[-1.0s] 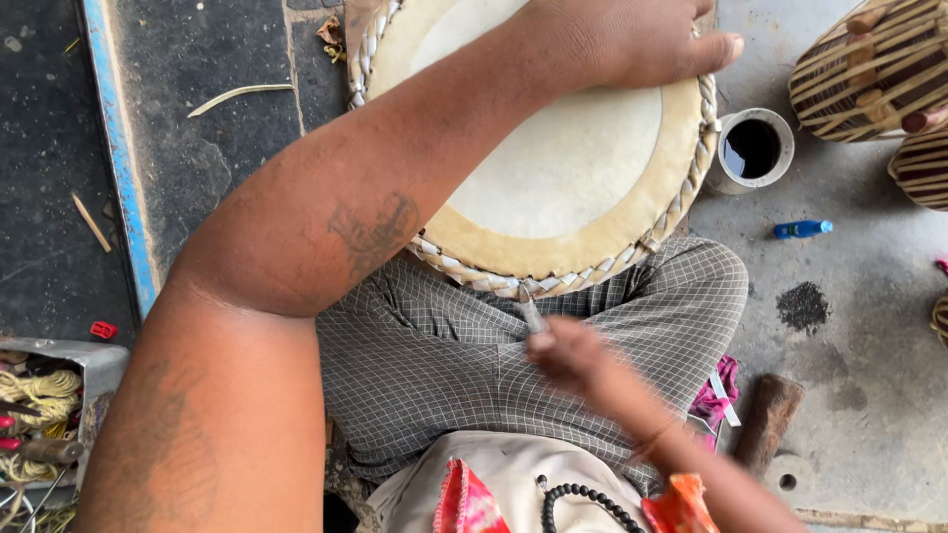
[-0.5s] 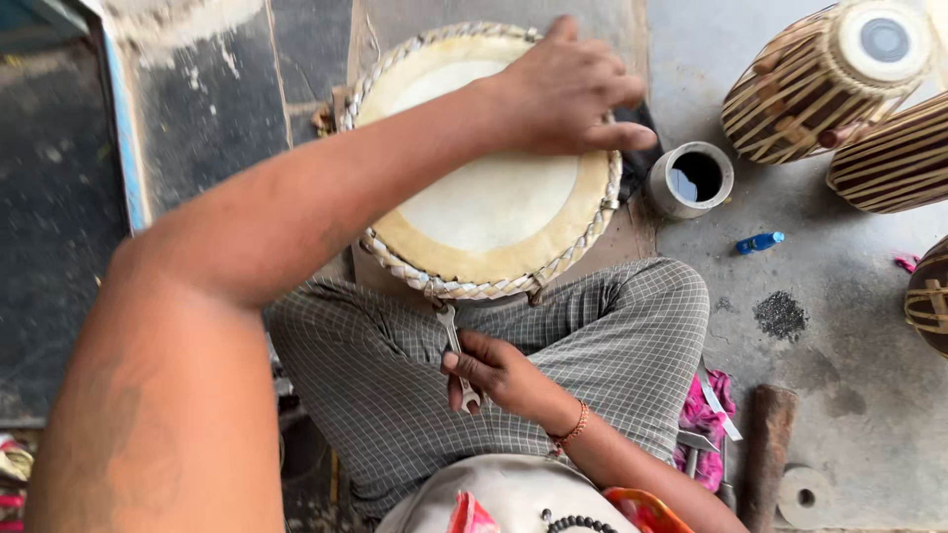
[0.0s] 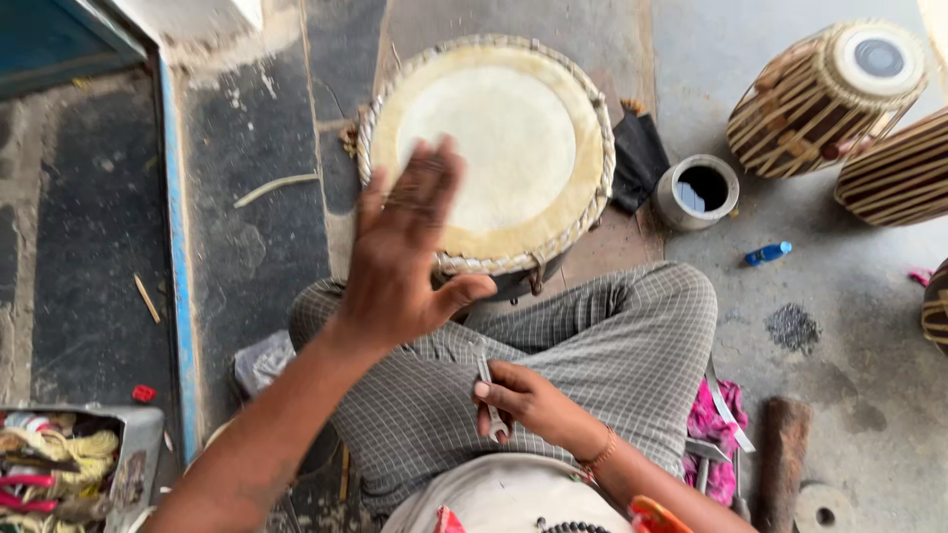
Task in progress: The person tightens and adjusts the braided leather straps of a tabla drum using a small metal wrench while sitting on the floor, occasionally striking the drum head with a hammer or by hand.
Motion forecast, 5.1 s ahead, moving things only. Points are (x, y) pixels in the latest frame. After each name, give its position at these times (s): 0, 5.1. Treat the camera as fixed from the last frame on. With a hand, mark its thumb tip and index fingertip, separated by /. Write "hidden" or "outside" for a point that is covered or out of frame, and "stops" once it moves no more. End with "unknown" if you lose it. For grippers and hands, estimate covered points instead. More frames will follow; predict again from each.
small metal wrench: (492, 400) (450, 316)
right hand: (479, 384)/(483, 402) (446, 307)/(441, 310)

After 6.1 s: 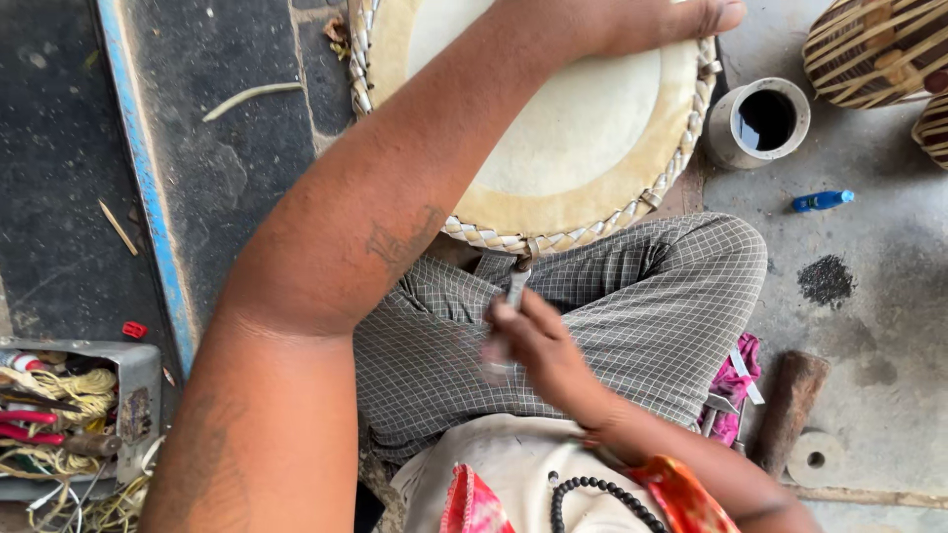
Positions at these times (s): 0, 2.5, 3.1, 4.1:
small metal wrench: (508, 315) (480, 297) (558, 295) (552, 300)
drum with cream head and braided rim: (533, 83) (522, 63) (538, 78) (530, 85)
left hand: (726, 6)/(670, 5) outside (754, 17)/outside (752, 8)/outside
right hand: (508, 309)/(495, 308) (477, 302)/(471, 304) (564, 304)/(553, 319) (560, 308)/(561, 331)

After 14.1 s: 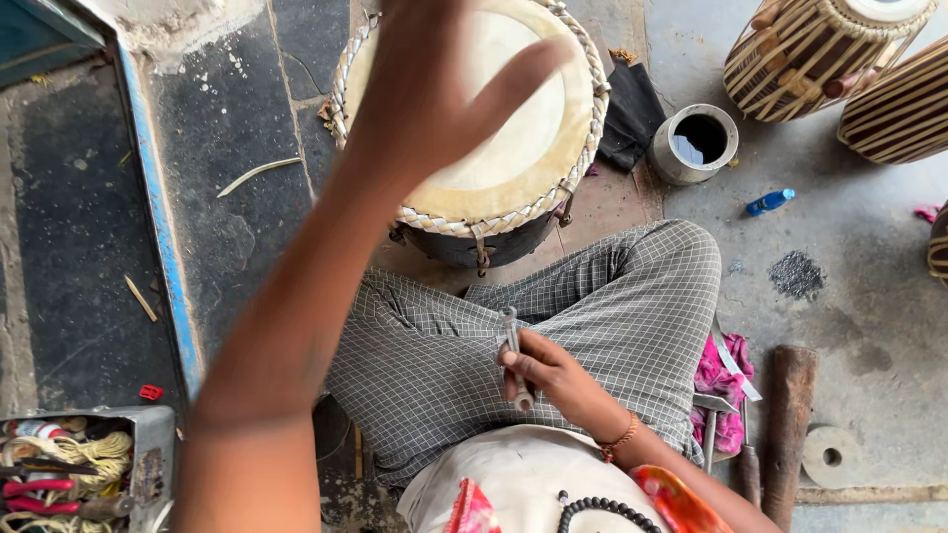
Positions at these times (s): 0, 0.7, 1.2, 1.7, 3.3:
small metal wrench: (517, 360) (535, 368) (493, 328) hidden (477, 317)
drum with cream head and braided rim: hidden (465, 121) (444, 123) (435, 118) (447, 118)
right hand: (508, 353)/(504, 365) (529, 363)/(520, 369) (492, 326)/(484, 330) (471, 289)/(458, 283) (479, 315)/(465, 317)

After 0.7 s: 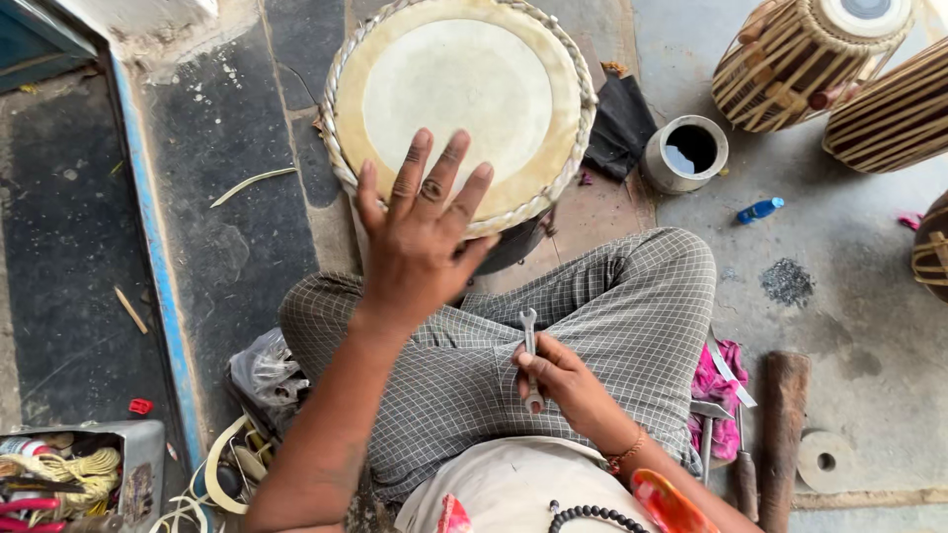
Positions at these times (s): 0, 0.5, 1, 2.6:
small metal wrench: (530, 360) (489, 319) hidden (472, 312)
drum with cream head and braided rim: (459, 116) (440, 115) (431, 117) (442, 117)
left hand: (500, 241)/(489, 171) (495, 235)/(446, 145) (499, 219)/(466, 170) (498, 221)/(467, 180)
right hand: (524, 355)/(516, 361) (487, 317)/(480, 322) (466, 284)/(454, 280) (474, 309)/(461, 312)

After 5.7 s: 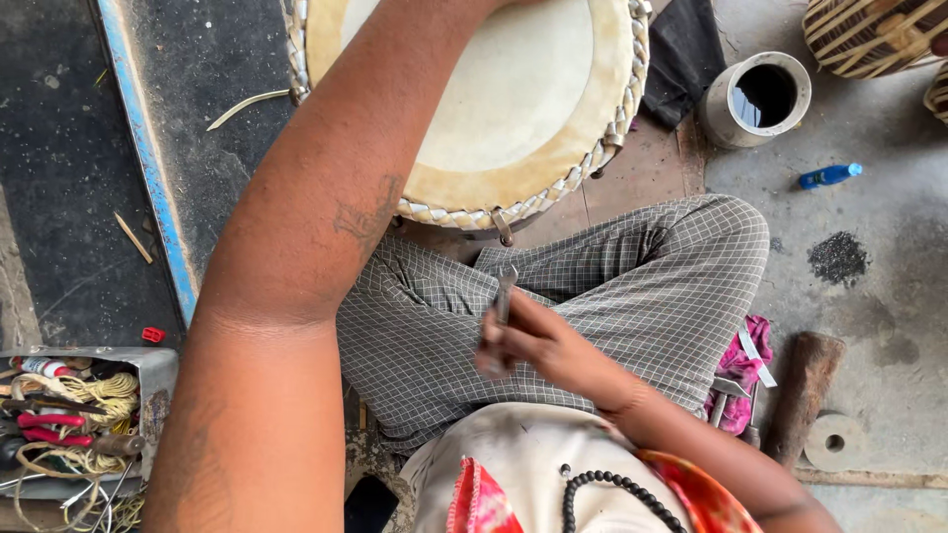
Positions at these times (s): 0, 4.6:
right hand: (498, 323)/(495, 329) (484, 316)/(480, 314)

